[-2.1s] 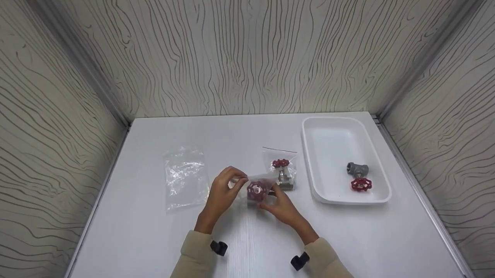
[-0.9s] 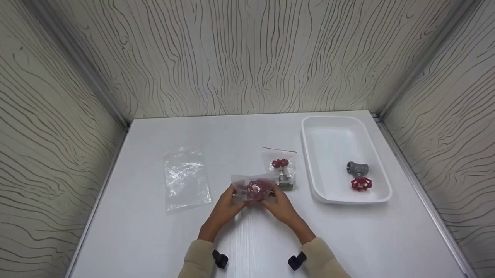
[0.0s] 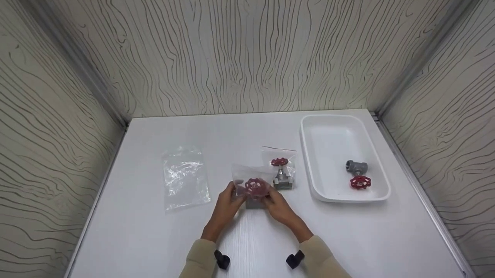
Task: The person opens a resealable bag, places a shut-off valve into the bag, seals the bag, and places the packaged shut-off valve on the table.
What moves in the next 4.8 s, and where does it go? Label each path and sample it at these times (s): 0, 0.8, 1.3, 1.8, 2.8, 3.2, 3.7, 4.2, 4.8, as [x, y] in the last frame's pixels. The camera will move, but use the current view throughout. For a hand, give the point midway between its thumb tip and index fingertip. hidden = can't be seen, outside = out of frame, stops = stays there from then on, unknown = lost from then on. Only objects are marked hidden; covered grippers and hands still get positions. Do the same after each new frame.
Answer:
red-handled valve in clear bag: [254, 189] [248, 183] [245, 178] [244, 175] stops
left hand: [252, 194] [245, 186] [244, 183] [242, 179] [240, 177] [240, 177] [237, 179] [231, 184] [215, 186]
right hand: [266, 194] [261, 189] [259, 187] [257, 183] [256, 182] [256, 183] [257, 183] [260, 183] [246, 188]

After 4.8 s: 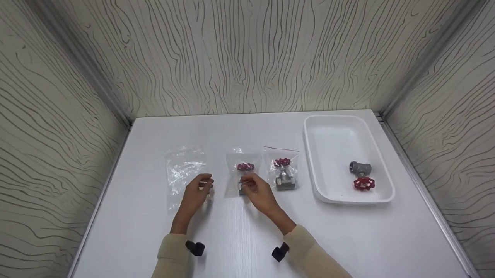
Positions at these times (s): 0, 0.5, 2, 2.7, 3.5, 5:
clear resealable plastic bag: [188, 178] [188, 178] [184, 176] [198, 187] [201, 189] [226, 183]
left hand: [218, 186] [201, 186] [184, 196] [182, 201] [186, 195] [210, 183]
right hand: [248, 189] [234, 194] [223, 197] [226, 195] [226, 192] [249, 182]

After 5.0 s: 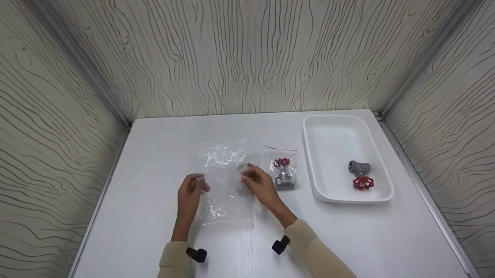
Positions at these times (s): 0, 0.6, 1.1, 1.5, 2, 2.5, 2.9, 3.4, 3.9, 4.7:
clear resealable plastic bag: [225, 183] [239, 183] [252, 183] [257, 182] [258, 186] [259, 186] [263, 185] [261, 194] [256, 204] [244, 203]
left hand: [210, 183] [225, 184] [239, 184] [242, 181] [246, 183] [246, 184] [243, 182] [265, 185] [266, 184] [268, 193]
right hand: [249, 182] [264, 181] [277, 178] [283, 180] [284, 178] [285, 178] [289, 177] [284, 187] [284, 196] [272, 193]

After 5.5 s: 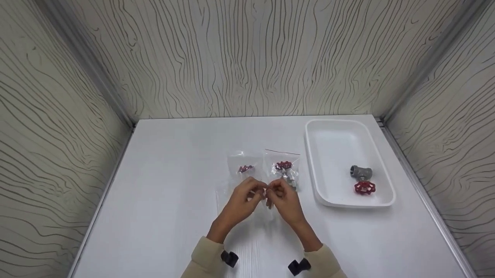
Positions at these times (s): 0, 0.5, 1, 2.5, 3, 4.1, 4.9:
clear resealable plastic bag: [247, 205] [249, 203] [257, 197] stops
left hand: [271, 197] [272, 202] [263, 199] [261, 190] stops
right hand: [272, 195] [276, 192] [289, 187] [293, 184] [309, 173] [344, 168] [360, 170]

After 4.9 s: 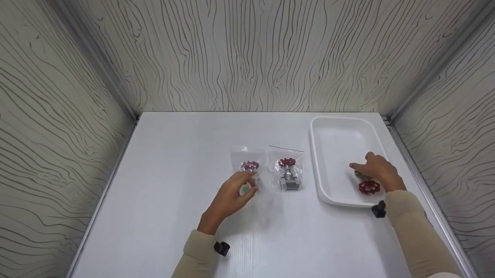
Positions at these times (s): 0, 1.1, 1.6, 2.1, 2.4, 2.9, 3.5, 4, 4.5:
metal shut-off valve with red handwheel: [367, 178] [367, 177] [368, 178] [367, 175] [367, 175] [365, 174] [361, 169] [356, 167] [351, 165]
right hand: [365, 169] [373, 182] [371, 183] [370, 184] [366, 181] [367, 176] [361, 171] [355, 169] [349, 168]

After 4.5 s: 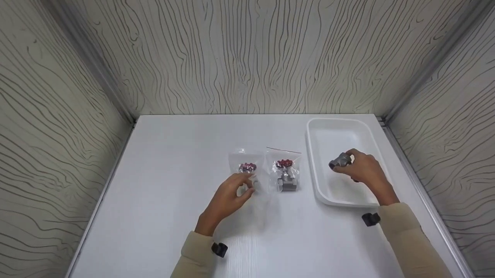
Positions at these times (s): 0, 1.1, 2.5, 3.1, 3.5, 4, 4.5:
clear resealable plastic bag: [259, 195] [260, 195] [261, 196] [259, 196] [257, 198] [253, 203] [249, 205]
metal shut-off valve with red handwheel: [346, 164] [322, 166] [290, 175] [281, 183] [278, 187] [273, 192] [273, 195]
left hand: [260, 190] [261, 190] [262, 190] [263, 190] [264, 192] [266, 200] [269, 200]
right hand: [345, 169] [322, 172] [290, 183] [282, 191] [279, 195] [276, 200] [277, 203]

